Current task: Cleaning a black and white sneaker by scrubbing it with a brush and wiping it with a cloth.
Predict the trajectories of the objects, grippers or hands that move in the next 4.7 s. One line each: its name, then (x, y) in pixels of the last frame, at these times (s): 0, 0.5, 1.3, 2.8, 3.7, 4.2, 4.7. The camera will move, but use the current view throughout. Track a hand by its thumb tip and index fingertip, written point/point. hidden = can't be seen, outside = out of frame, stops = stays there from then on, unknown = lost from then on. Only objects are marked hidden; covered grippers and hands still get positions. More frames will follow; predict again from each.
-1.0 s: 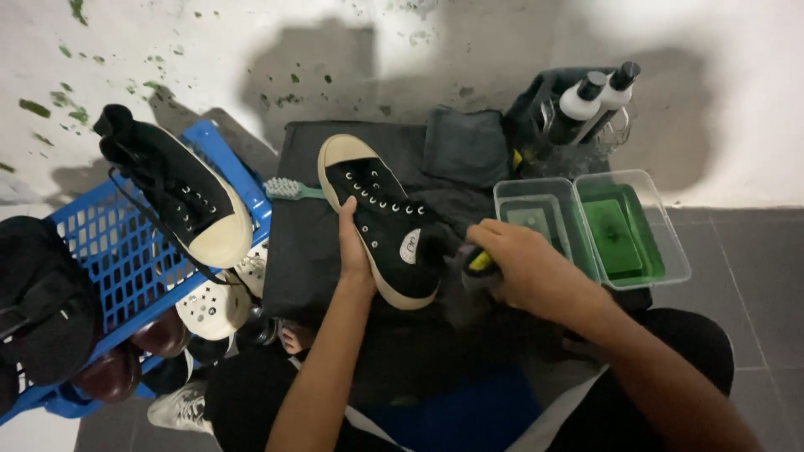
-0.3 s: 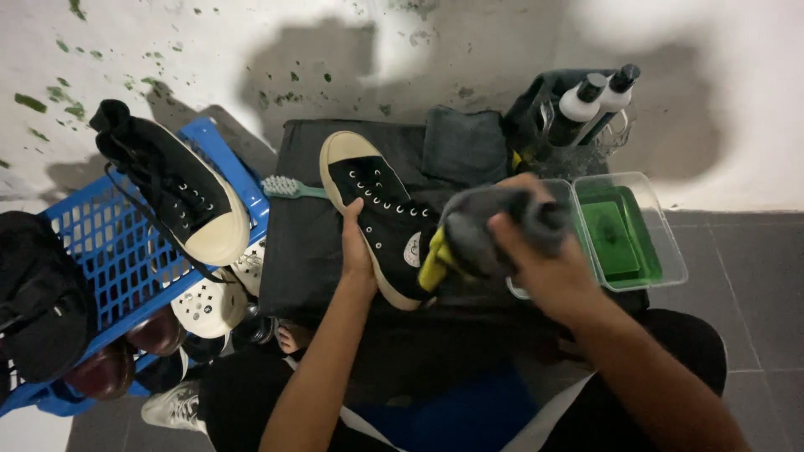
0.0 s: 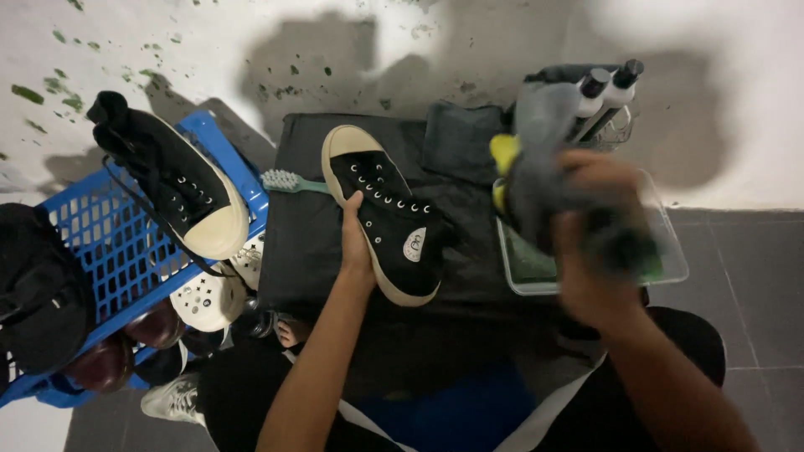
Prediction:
gray and yellow cloth: (553, 182) (410, 240) (514, 163) (448, 258) (436, 250) (457, 277) (455, 229)
left hand: (361, 193)/(385, 186) (368, 195)/(391, 195) (355, 190)/(381, 189) (356, 194)/(373, 185) (356, 185)/(381, 182) (343, 185)/(370, 181) (338, 175)/(367, 173)
right hand: (571, 205)/(564, 184) (425, 287)/(391, 254) (560, 113)/(533, 125) (456, 265)/(444, 269) (461, 275)/(419, 241) (470, 299)/(434, 274) (445, 257)/(434, 223)

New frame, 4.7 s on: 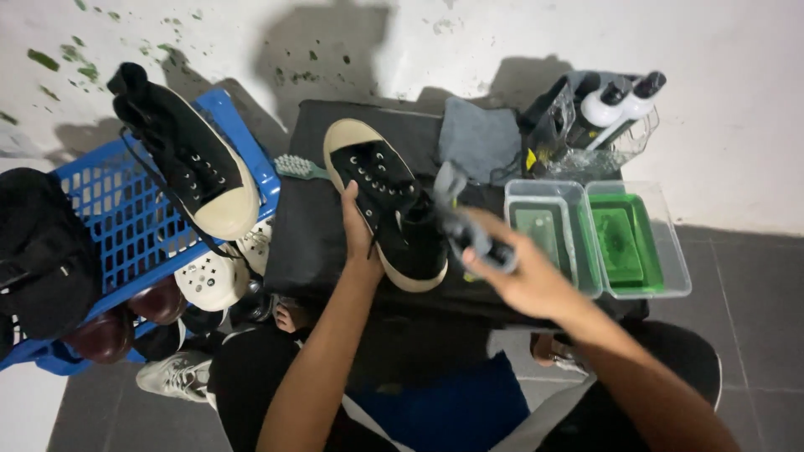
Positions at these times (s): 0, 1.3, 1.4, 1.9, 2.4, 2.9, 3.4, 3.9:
gray and yellow cloth: (467, 229) (457, 285) (450, 289) (485, 244) (456, 287) (452, 276) (509, 229) (478, 249)
left hand: (354, 166)/(381, 167) (373, 182)/(381, 177) (377, 184)/(375, 176) (374, 179)/(382, 176) (383, 181)/(389, 180) (383, 198)/(378, 184) stops
right hand: (455, 256)/(446, 222) (434, 297)/(433, 271) (432, 290)/(427, 261) (481, 247)/(483, 227) (451, 279)/(435, 266) (443, 264)/(451, 233) (511, 221)/(522, 213) (472, 240)/(464, 226)

